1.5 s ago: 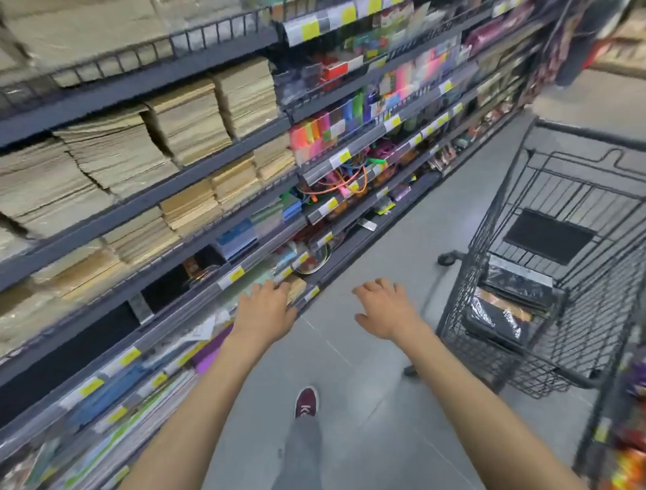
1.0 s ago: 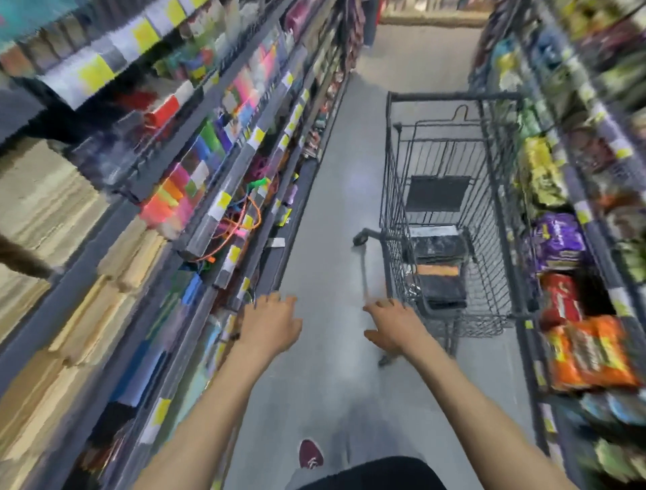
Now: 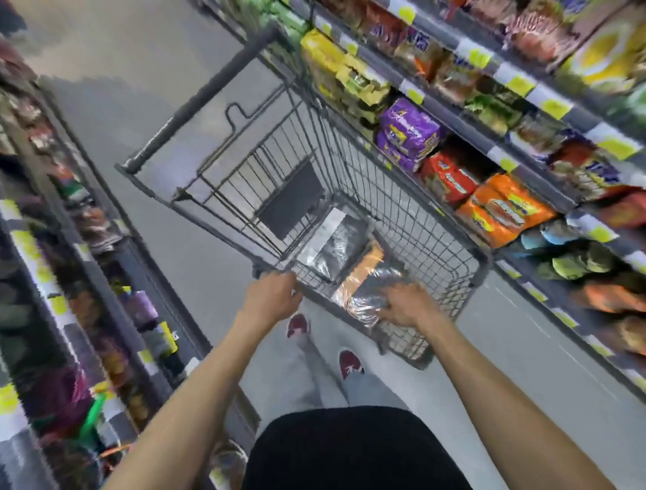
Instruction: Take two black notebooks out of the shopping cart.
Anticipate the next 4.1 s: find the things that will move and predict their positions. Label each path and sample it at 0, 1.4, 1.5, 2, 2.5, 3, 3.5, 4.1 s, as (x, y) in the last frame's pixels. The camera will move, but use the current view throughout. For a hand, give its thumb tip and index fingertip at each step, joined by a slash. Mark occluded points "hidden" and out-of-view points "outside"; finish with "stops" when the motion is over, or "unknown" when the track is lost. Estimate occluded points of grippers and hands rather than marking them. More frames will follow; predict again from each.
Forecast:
black notebook with white band: (334, 243) (335, 240) (334, 241) (336, 237) (339, 224) (329, 213) (351, 200) (477, 270)
black notebook with orange band: (369, 284) (372, 287) (372, 287) (373, 280) (375, 264) (369, 270) (382, 268) (492, 418)
left hand: (296, 291)/(290, 285) (313, 261)/(302, 256) (312, 263)/(303, 259) (305, 258)/(301, 253) (313, 229)/(310, 230) (288, 227)/(290, 221) (294, 211)/(311, 203) (391, 266)/(417, 239)
right hand: (374, 315)/(375, 290) (357, 312)/(373, 326) (356, 311)/(371, 327) (369, 314)/(371, 326) (379, 285)/(378, 295) (378, 293)/(377, 293) (377, 312)/(385, 305) (441, 488)/outside

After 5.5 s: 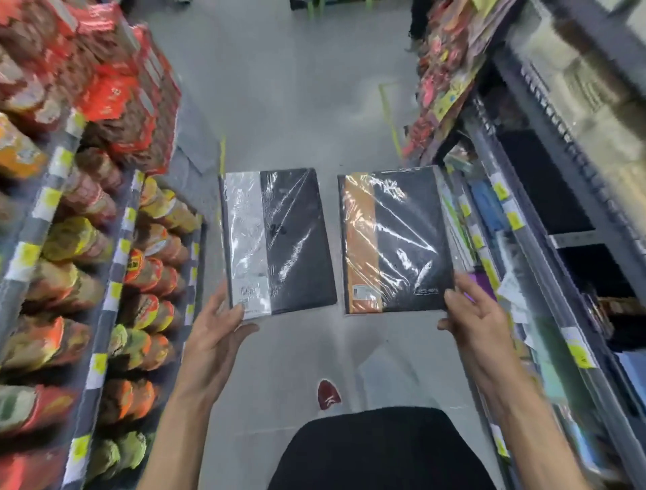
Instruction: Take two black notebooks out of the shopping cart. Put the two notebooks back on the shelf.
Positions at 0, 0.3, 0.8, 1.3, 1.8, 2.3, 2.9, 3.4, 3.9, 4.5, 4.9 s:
black notebook with white band: (278, 242) (350, 174) (433, 133) (474, 116) (496, 141) (505, 146) (517, 148) stops
black notebook with orange band: (396, 240) (449, 206) (492, 195) (504, 166) (516, 182) (525, 181) (534, 187) (536, 190) (541, 191) stops
left hand: (247, 311)/(245, 286) (309, 216)/(305, 204) (387, 149)/(390, 149) (433, 119)/(440, 118) (462, 135)/(469, 137) (471, 146)/(478, 138) (491, 143)/(491, 138) (500, 141)/(501, 138) (502, 140)/(498, 143) (502, 140)/(502, 139) (501, 139)/(502, 139)
right hand: (442, 292)/(448, 276) (484, 250)/(482, 249) (501, 235)/(501, 240) (491, 197)/(496, 205) (498, 212)/(505, 215) (507, 205)/(514, 216) (515, 211)/(527, 220) (528, 209)/(536, 218) (537, 207)/(547, 217) stops

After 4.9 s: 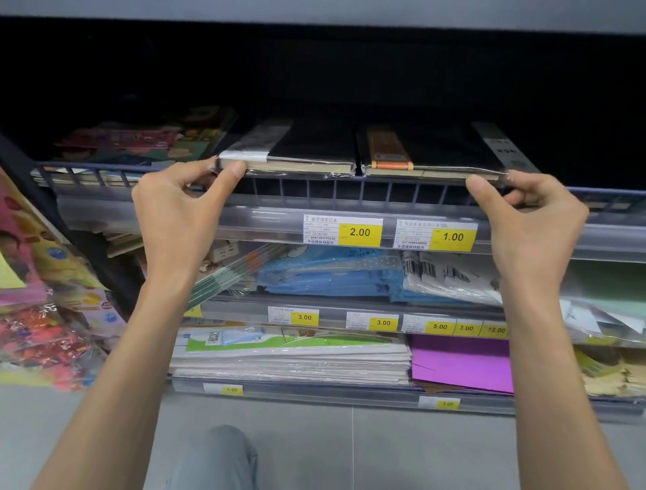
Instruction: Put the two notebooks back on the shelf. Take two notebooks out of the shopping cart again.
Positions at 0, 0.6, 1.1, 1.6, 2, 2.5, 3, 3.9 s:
left hand: (237, 154)/(229, 162) (219, 165)/(214, 156) (212, 245)/(190, 208) outside unknown
right hand: (480, 170)/(497, 173) (487, 189)/(514, 170) (490, 260)/(501, 232) outside unknown

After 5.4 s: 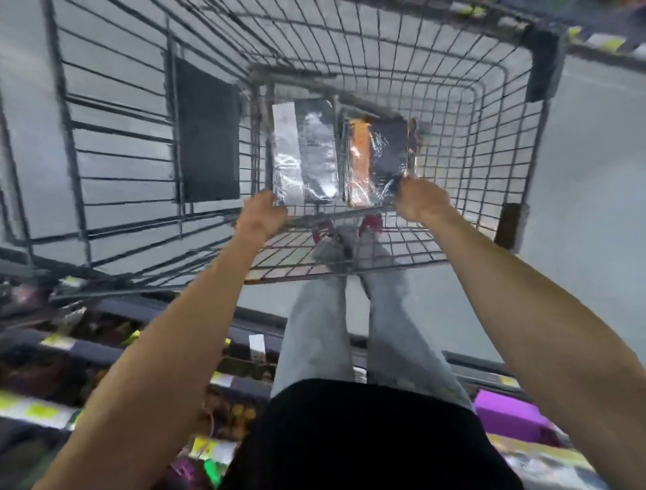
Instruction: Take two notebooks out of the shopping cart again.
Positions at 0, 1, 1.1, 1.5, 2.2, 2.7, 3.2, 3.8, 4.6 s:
black notebook with white band: (305, 152) (304, 149) (305, 148) (302, 147) (290, 133) (282, 28) outside outside outside
black notebook with orange band: (378, 162) (379, 163) (380, 162) (380, 158) (390, 147) (487, 120) outside hidden outside
left hand: (280, 213)/(278, 206) (303, 184)/(285, 197) (298, 184)/(280, 196) (298, 177)/(272, 194) (258, 169)/(251, 167) (199, 144)/(198, 137) (405, 188)/(383, 73) outside outside
right hand: (396, 201)/(404, 195) (387, 197)/(405, 195) (382, 197)/(403, 201) (392, 200)/(402, 192) (407, 190)/(416, 179) (492, 232)/(500, 209) outside outside outside

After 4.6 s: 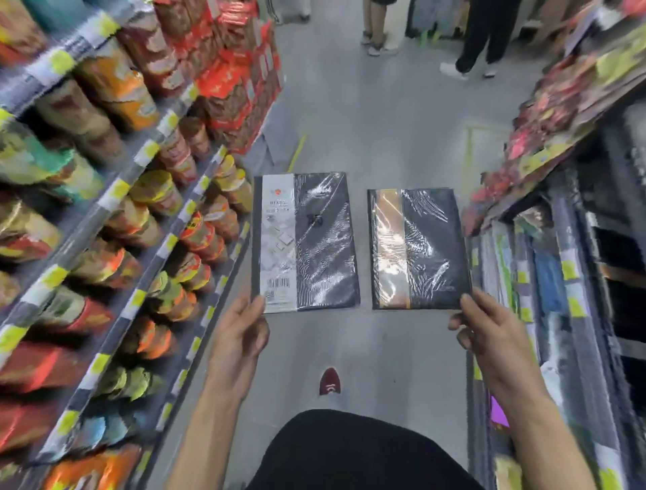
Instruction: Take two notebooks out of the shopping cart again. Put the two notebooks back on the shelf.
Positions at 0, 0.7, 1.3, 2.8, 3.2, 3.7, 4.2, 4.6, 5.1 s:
black notebook with white band: (306, 241) (467, 140) (545, 168) (594, 218) (595, 222) (603, 225) (609, 228) stops
black notebook with orange band: (419, 249) (533, 220) (573, 240) (604, 274) (609, 272) (618, 279) (624, 283) stops
left hand: (270, 301)/(261, 288) (418, 154)/(398, 156) (502, 161)/(492, 158) (564, 207)/(582, 199) (568, 208)/(579, 199) (582, 211)/(588, 204) (593, 212)/(593, 205) (593, 211)/(594, 206) (592, 208)/(588, 205)
right hand: (459, 297)/(459, 299) (537, 253)/(531, 258) (545, 268)/(548, 266) (573, 279)/(590, 300) (582, 280)/(592, 293) (600, 286)/(608, 305) (610, 290)/(621, 311) (612, 290)/(618, 311) (611, 295)/(612, 308)

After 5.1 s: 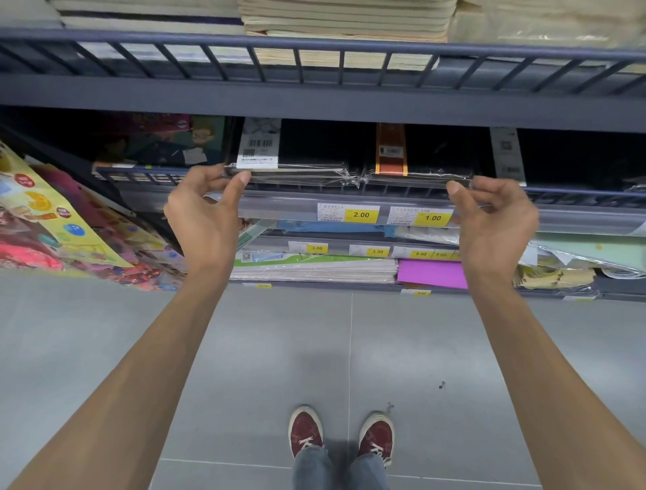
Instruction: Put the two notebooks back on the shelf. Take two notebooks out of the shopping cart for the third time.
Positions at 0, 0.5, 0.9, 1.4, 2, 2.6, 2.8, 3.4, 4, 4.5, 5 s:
left hand: (245, 167)/(232, 169) (230, 179)/(233, 186) (240, 227)/(233, 201) (301, 224)/(290, 179) unknown
right hand: (452, 180)/(468, 182) (471, 195)/(470, 196) (447, 246)/(463, 216) (548, 270)/(541, 217) unknown

